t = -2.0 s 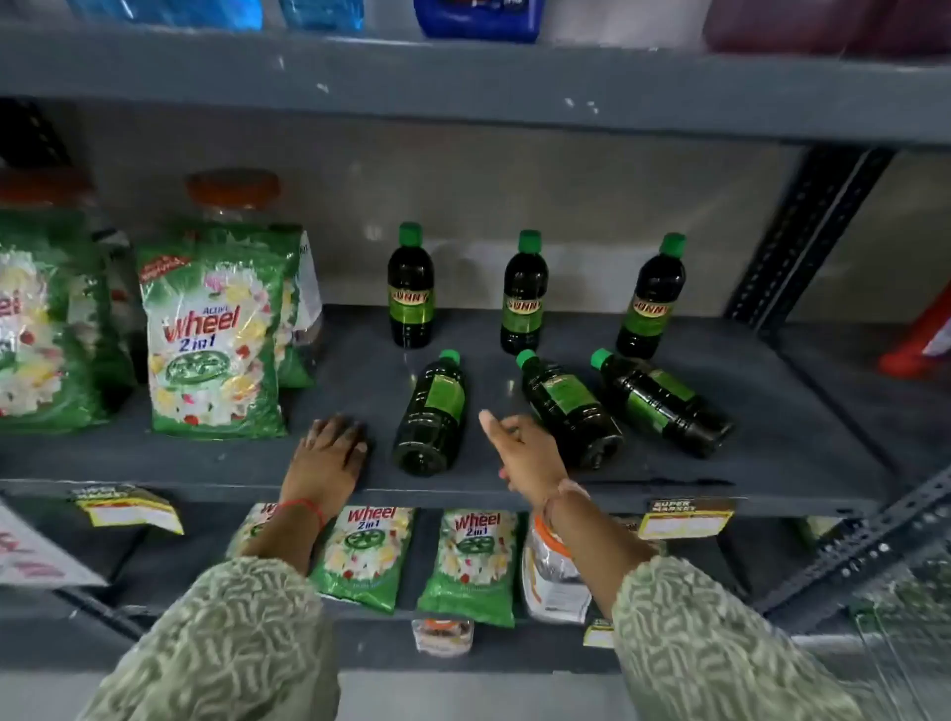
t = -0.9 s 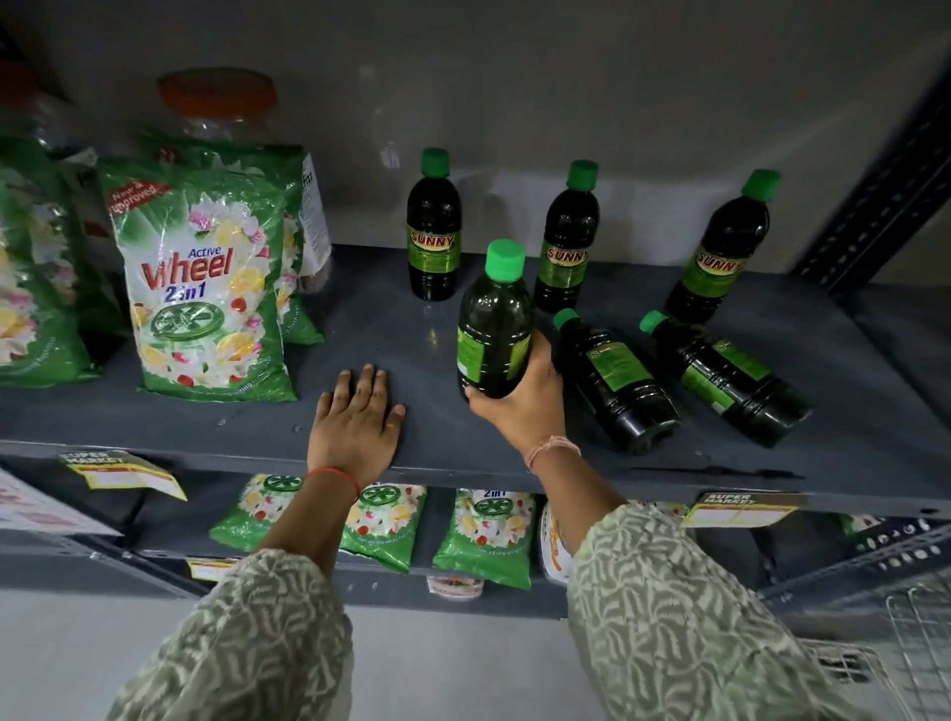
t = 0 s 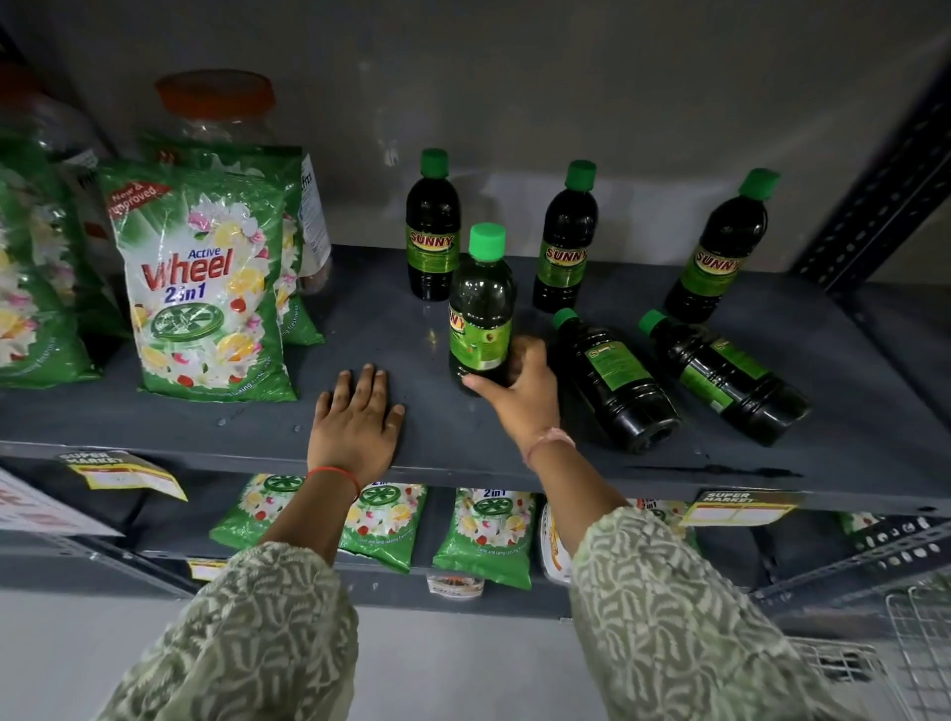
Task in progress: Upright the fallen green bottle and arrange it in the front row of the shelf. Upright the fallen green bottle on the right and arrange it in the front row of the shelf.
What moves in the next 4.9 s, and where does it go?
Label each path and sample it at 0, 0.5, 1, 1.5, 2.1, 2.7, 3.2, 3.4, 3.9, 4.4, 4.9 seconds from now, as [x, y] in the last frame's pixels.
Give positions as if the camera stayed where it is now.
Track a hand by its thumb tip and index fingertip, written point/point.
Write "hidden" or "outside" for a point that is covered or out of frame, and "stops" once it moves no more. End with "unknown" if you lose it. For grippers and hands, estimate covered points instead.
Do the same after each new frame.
dark Sunny bottle with green cap: [481, 314] [486, 315] [486, 318] [486, 371] [482, 377] stops
dark Sunny bottle with green cap: [614, 382] [614, 382] [614, 382] [614, 382] [604, 380] [583, 315] [593, 319] [588, 316] [580, 316] [571, 368] [572, 374]
right hand: [466, 379]/[503, 346] [472, 384]/[504, 348] [467, 392]/[498, 354] [462, 451]/[503, 412] [567, 391]/[623, 363] [546, 359]/[601, 322] [557, 370]/[611, 334] [548, 374]/[597, 340] [537, 383]/[597, 352] [545, 433]/[586, 398] [558, 449]/[586, 414]

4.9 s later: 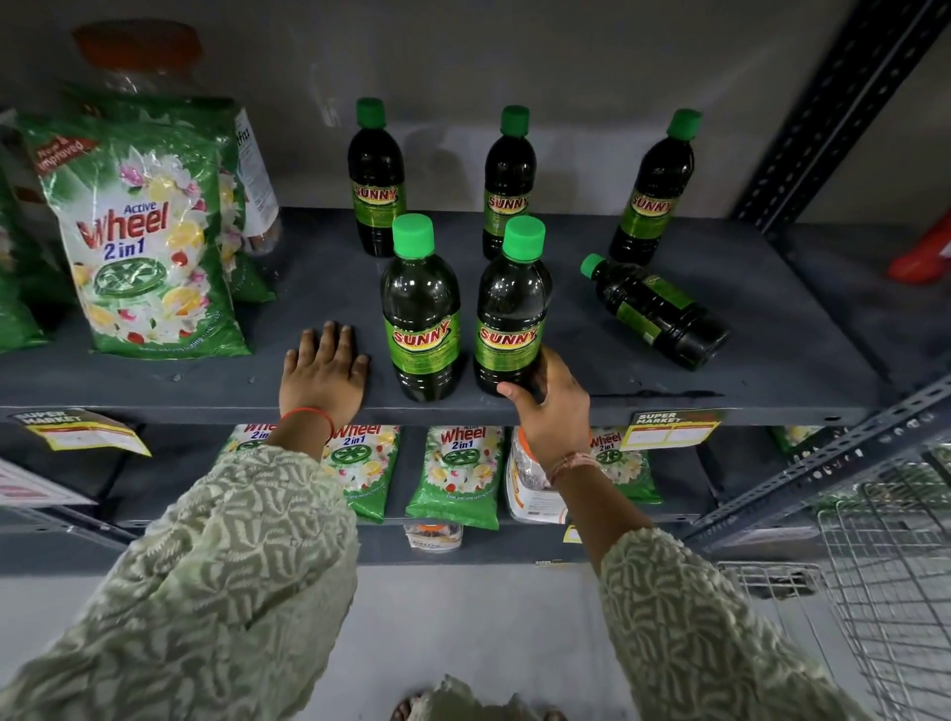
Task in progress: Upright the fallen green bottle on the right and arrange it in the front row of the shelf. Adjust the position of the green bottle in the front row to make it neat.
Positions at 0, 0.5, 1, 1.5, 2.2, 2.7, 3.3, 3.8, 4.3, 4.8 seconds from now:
dark Sunny bottle with green cap: [657, 312] [645, 304] [619, 257] [600, 265] [590, 261] [586, 262] [597, 317] stops
left hand: [362, 354]/[344, 321] [377, 362]/[363, 327] [374, 359]/[361, 326] [375, 359]/[362, 326] [374, 358]/[360, 326] [374, 358]/[361, 324] [376, 359]/[361, 326] [376, 358]/[360, 326] [454, 421]/[426, 407] [538, 378]/[475, 362]
right hand: [502, 383]/[528, 350] [592, 313]/[659, 254] [569, 267]/[646, 259] [566, 302]/[640, 267] [552, 315]/[603, 289] [549, 327]/[601, 299] [562, 381]/[608, 361] [561, 386]/[603, 370] [557, 396]/[624, 346] [568, 394]/[607, 347]

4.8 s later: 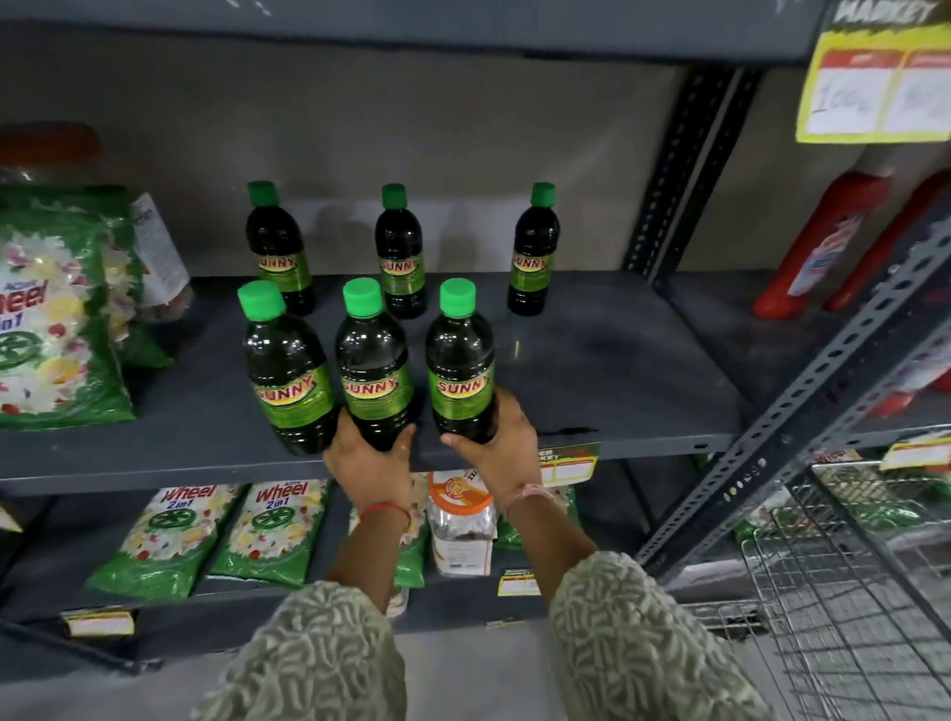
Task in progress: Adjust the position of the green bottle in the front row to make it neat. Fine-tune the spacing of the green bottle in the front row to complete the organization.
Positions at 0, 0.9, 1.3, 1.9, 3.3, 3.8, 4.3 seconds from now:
dark Sunny bottle with green cap: [287, 373] [287, 373] [287, 373] [287, 373] [198, 377] [200, 379] [218, 375]
dark Sunny bottle with green cap: [373, 367] [417, 371] stops
dark Sunny bottle with green cap: [461, 366] [593, 362] stops
left hand: [419, 425]/[363, 413] [452, 439]/[396, 421] [448, 440]/[394, 420] [333, 452]/[228, 435] [236, 449]/[208, 423] [236, 449]/[208, 421] [250, 446]/[216, 418]
right hand: [443, 438]/[483, 391] [567, 430]/[599, 395] [568, 432]/[601, 394] [425, 459]/[478, 389] [398, 448]/[439, 396] stops

